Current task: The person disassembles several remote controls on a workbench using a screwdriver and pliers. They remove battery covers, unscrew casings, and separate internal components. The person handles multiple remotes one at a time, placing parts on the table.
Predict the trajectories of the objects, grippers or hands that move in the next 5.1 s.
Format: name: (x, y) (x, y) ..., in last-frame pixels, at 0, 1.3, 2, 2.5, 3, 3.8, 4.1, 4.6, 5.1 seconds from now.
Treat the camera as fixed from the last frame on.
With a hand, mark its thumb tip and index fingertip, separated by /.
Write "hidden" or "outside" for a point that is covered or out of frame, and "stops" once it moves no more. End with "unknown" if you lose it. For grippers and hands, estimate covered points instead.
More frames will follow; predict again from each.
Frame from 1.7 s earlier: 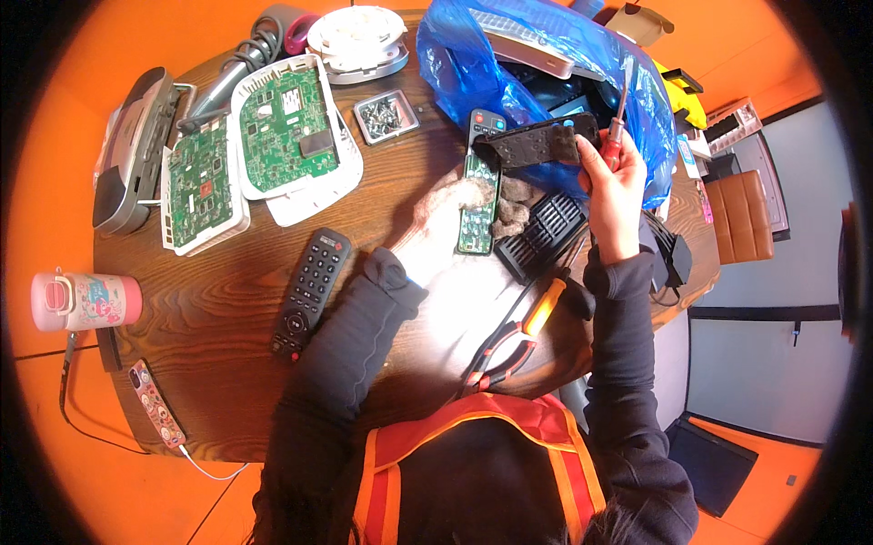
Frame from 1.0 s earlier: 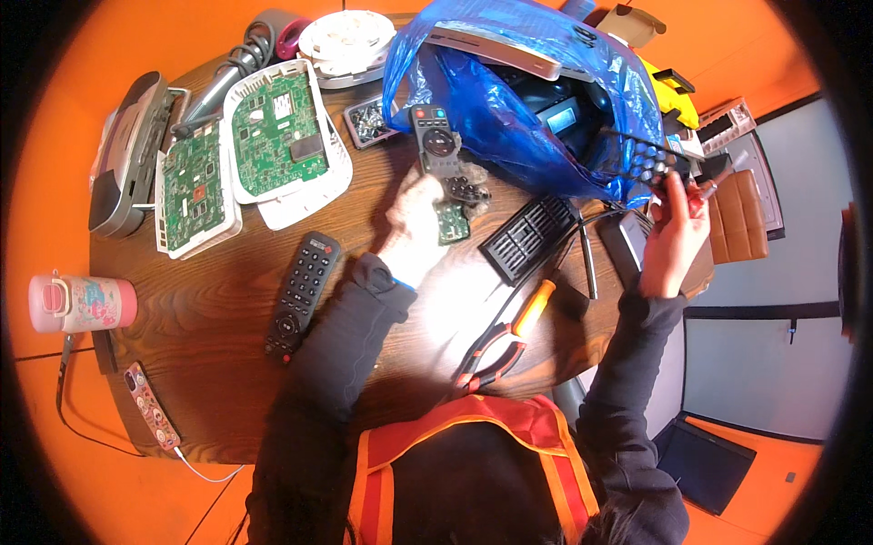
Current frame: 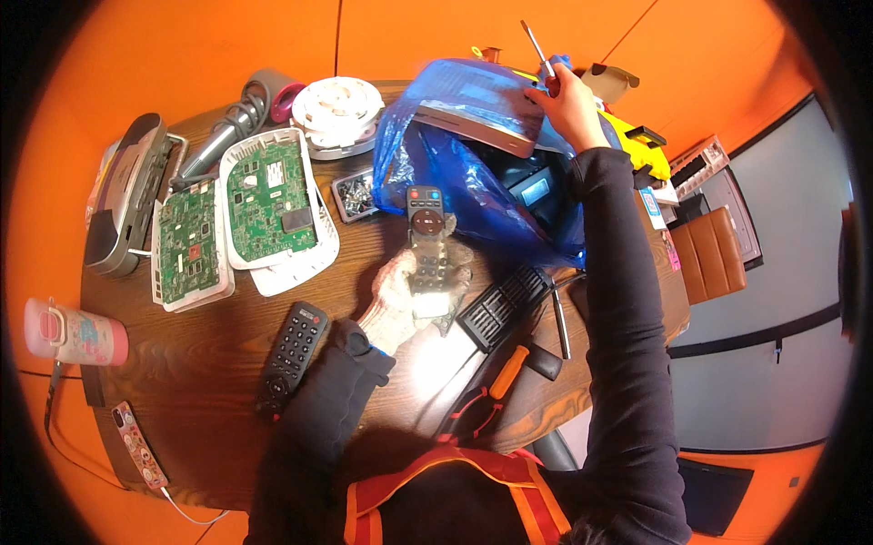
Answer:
red-handled screwdriver: (548, 74) (436, 219) (476, 207) (465, 250) (461, 257) (463, 254) (465, 248) (460, 242) (430, 221)
remote body with green circuit board: (430, 253) (443, 238) (439, 258) (443, 258) (443, 257) (442, 259) (443, 260) (440, 264) (431, 261)
rubber keypad membrane: (430, 248) hidden (452, 253) (452, 254) (452, 256) (453, 258) (456, 259) (442, 258) (405, 236)
black navigation button ring: (427, 222) hidden (440, 228) hidden hidden hidden (452, 227) hidden hidden
left hand: (414, 250)/(443, 244) (430, 228)/(443, 215) (440, 251)/(447, 233) (454, 261)/(450, 229) (458, 252)/(448, 226) (447, 253)/(447, 232) (449, 259)/(448, 231) (434, 252)/(448, 239) (435, 248)/(446, 248)
right hand: (529, 91)/(545, 79) (447, 232)/(446, 208) (453, 229)/(473, 218) (492, 277)/(476, 252) (483, 282)/(469, 254) (490, 289)/(474, 263) (485, 277)/(473, 249) (486, 265)/(462, 237) (457, 255)/(440, 226)

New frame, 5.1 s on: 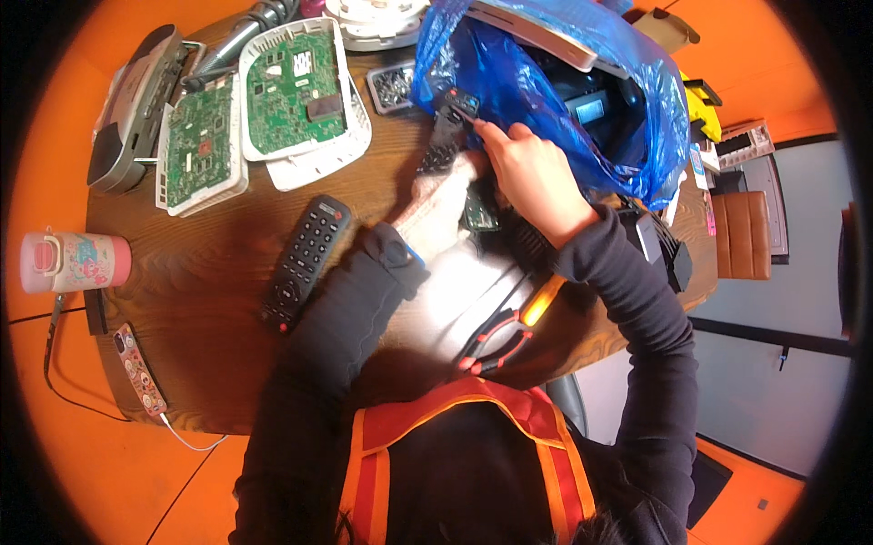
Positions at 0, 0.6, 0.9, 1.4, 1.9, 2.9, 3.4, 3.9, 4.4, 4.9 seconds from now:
red-handled screwdriver: (475, 123) (508, 93) (555, 101) (600, 131) (590, 154) (599, 171) (606, 174) (605, 176) (611, 179) (626, 183)
remote body with green circuit board: (471, 166) (481, 164) (487, 162) (473, 163) (460, 158) (458, 157) (461, 156) (455, 154) (452, 155) (448, 153)
rubber keypad membrane: (445, 136) (469, 156) (499, 149) (528, 131) (521, 146) (519, 143) (518, 142) (516, 141) (507, 139) (514, 138)
black upper remote faceplate: (458, 109) (484, 106) (525, 111) (564, 115) (556, 137) (559, 138) (566, 138) (566, 140) (563, 149) (579, 144)
left hand: (476, 152)/(488, 154) (507, 162)/(514, 149) (501, 160)/(508, 139) (454, 140)/(487, 145) (473, 159)/(481, 147) (472, 156)/(483, 148) (482, 155)/(495, 155) (477, 145)/(482, 141) (466, 147)/(478, 141) (470, 143)/(475, 142)
right hand: (500, 162)/(486, 129) (463, 132)/(514, 121) (510, 126)/(533, 120) (573, 137)/(573, 118) (568, 157)/(565, 147) (554, 166)/(573, 167) (566, 166)/(580, 171) (566, 165)/(579, 173) (570, 166)/(583, 172) (581, 164)/(603, 168)

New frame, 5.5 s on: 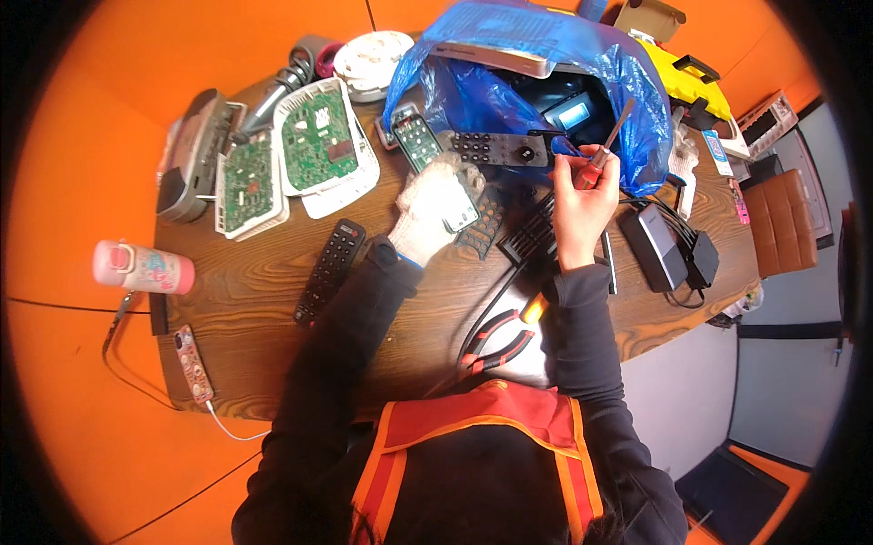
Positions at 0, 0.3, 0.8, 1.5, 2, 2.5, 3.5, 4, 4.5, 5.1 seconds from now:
red-handled screwdriver: (600, 157) (610, 152) (524, 148) (500, 154) (500, 158) (549, 142) (615, 149) (634, 156) (630, 158) (600, 149)
remote body with green circuit board: (435, 170) (420, 172) (405, 226) (412, 245) (432, 243) (414, 266) (405, 287) hidden hidden (395, 263)
rubber keypad membrane: (499, 149) (493, 175) (480, 227) (470, 223) (464, 227) (454, 265) stops
black upper remote faceplate: (550, 139) (556, 146) (463, 180) (458, 184) (458, 187) (499, 157) (558, 131) (578, 130) (574, 133) (541, 137)
left hand: (441, 162)/(449, 159) (432, 158)/(435, 146) (419, 210)/(426, 193) (435, 237)/(430, 218) (454, 231)/(456, 223) (432, 244)/(441, 248) (424, 264)/(400, 285) (457, 204)/(463, 181) (465, 196)/(476, 179) (485, 210)/(469, 188)
right hand: (560, 155)/(579, 152) (572, 147)/(590, 145) (484, 181)/(497, 160) (475, 179)/(484, 166) (475, 180)/(485, 167) (517, 156)/(528, 146) (574, 140)/(588, 134) (594, 143)/(608, 138) (589, 144)/(603, 142) (560, 146)/(573, 140)

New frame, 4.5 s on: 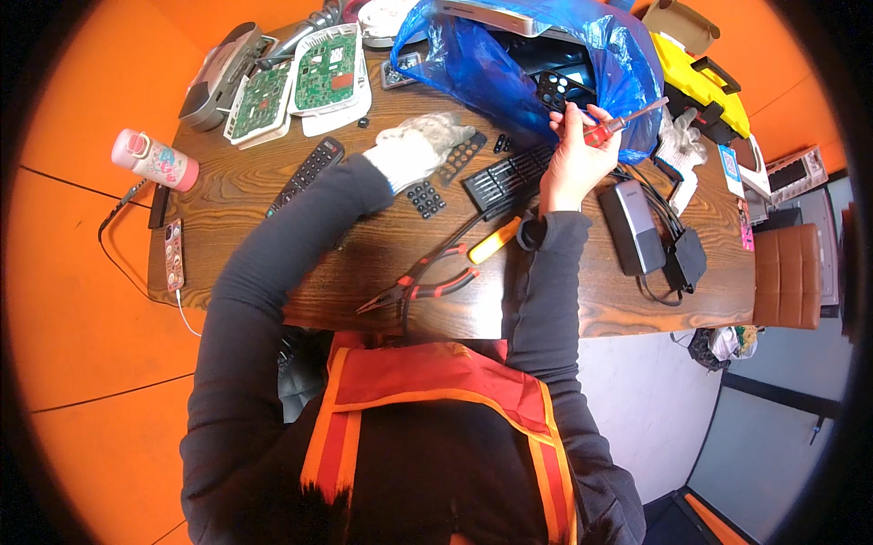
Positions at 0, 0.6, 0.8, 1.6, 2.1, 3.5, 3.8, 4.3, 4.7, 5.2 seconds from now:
red-handled screwdriver: (614, 125) (582, 110) (577, 107) (528, 161) hidden hidden hidden (555, 259) (600, 233) (589, 258)
black perforated number-pad faceplate: (461, 157) hidden hidden (294, 298) (250, 435) hidden hidden hidden hidden hidden
black upper remote faceplate: (557, 91) (523, 91) (518, 90) hidden hidden hidden hidden hidden hidden hidden
left hand: (447, 140)/(464, 129) (463, 155)/(454, 135) (453, 135)/(444, 123) (266, 253)/(289, 230) (233, 427)/(236, 422) (274, 381)/(277, 379) (243, 370)/(251, 362) (228, 324)/(225, 312) (236, 304)/(202, 289) (284, 272)/(258, 236)
right hand: (570, 103)/(588, 106) (540, 101)/(557, 99) (532, 100)/(549, 97) (491, 165)/(495, 155) (568, 195)/(573, 190) (681, 280)/(684, 271) (637, 314)/(643, 304) (567, 237)/(556, 230) (601, 222)/(568, 228) (564, 262)/(562, 252)

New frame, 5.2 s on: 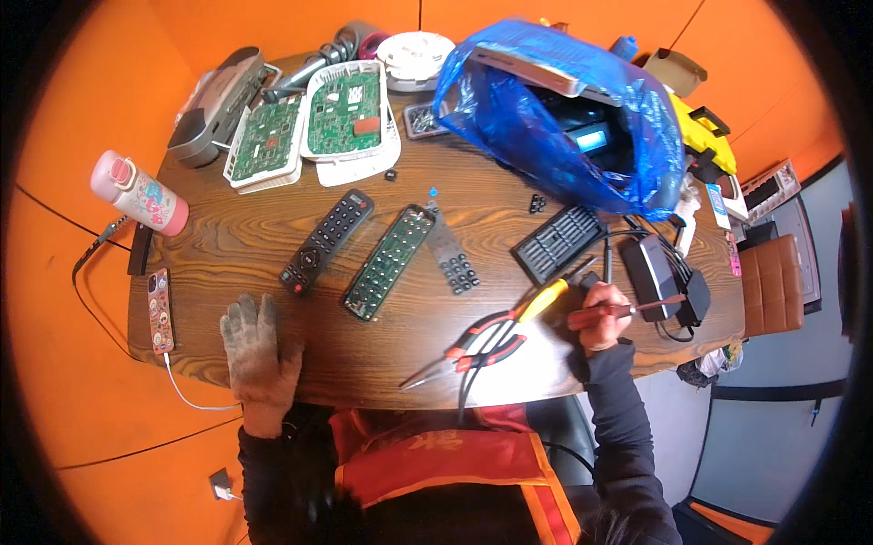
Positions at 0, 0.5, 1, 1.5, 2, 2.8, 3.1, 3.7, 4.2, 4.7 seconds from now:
red-handled screwdriver: (621, 311) (584, 300) (618, 301) (623, 315) (591, 233) (467, 211) (520, 155) (522, 153) (499, 169) (505, 174)
remote body with green circuit board: (390, 262) (390, 262) (396, 247) (359, 222) (404, 246) (348, 228) (350, 228) (343, 223) (340, 224) (322, 237)
black navigation button ring: hidden hidden hidden hidden hidden hidden hidden (485, 199) (466, 220) (466, 221)
small black button cluster: (537, 203) (537, 203) (537, 203) (537, 203) (537, 203) (441, 225) (430, 227) stops
left hand: (295, 340)/(265, 298) (289, 323)/(257, 288) (410, 278)/(409, 230) (376, 252)/(334, 187) (403, 273)/(400, 225) (367, 247)/(343, 204) (369, 250)/(345, 203) (362, 230)/(342, 188) (344, 226)/(333, 193) (271, 214)/(258, 189)
right hand: (603, 318)/(590, 306) (588, 312)/(562, 289) (609, 312)/(577, 297) (614, 327)/(585, 318) (587, 234)/(580, 229) (462, 229)/(482, 224) (517, 184)/(524, 170) (488, 184)/(510, 176) (466, 201)/(485, 191) (472, 205)/(490, 199)

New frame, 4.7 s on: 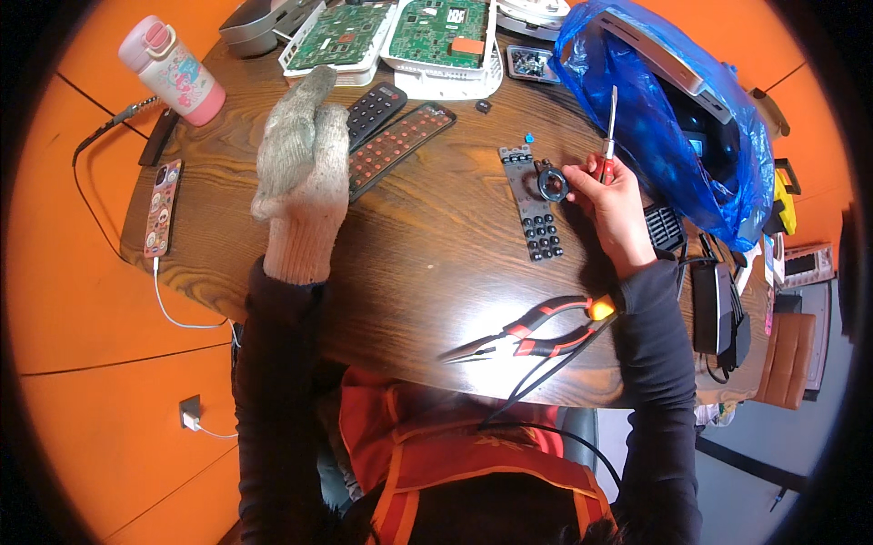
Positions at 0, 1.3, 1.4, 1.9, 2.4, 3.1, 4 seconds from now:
red-handled screwdriver: (608, 147) (576, 162) (586, 157) (589, 157) (605, 148) (580, 151) (496, 118)
remote body with green circuit board: (389, 150) (423, 161) (423, 161) (423, 161) (425, 152) (530, 135) (552, 129)
black navigation button ring: (551, 184) (537, 183) (539, 172) (543, 165) (539, 165) hidden hidden
left hand: (332, 105)/(323, 75) (355, 111)/(351, 78) (353, 106)/(351, 74) (366, 151)/(330, 105) (465, 204)/(456, 145) (537, 156)/(527, 120) (368, 82)/(384, 77)
right hand: (565, 168)/(585, 168) (557, 184)/(549, 186) (561, 174)/(558, 176) (551, 176)/(566, 179) (570, 158)/(581, 167) (578, 182)/(586, 169) (481, 138)/(491, 126)

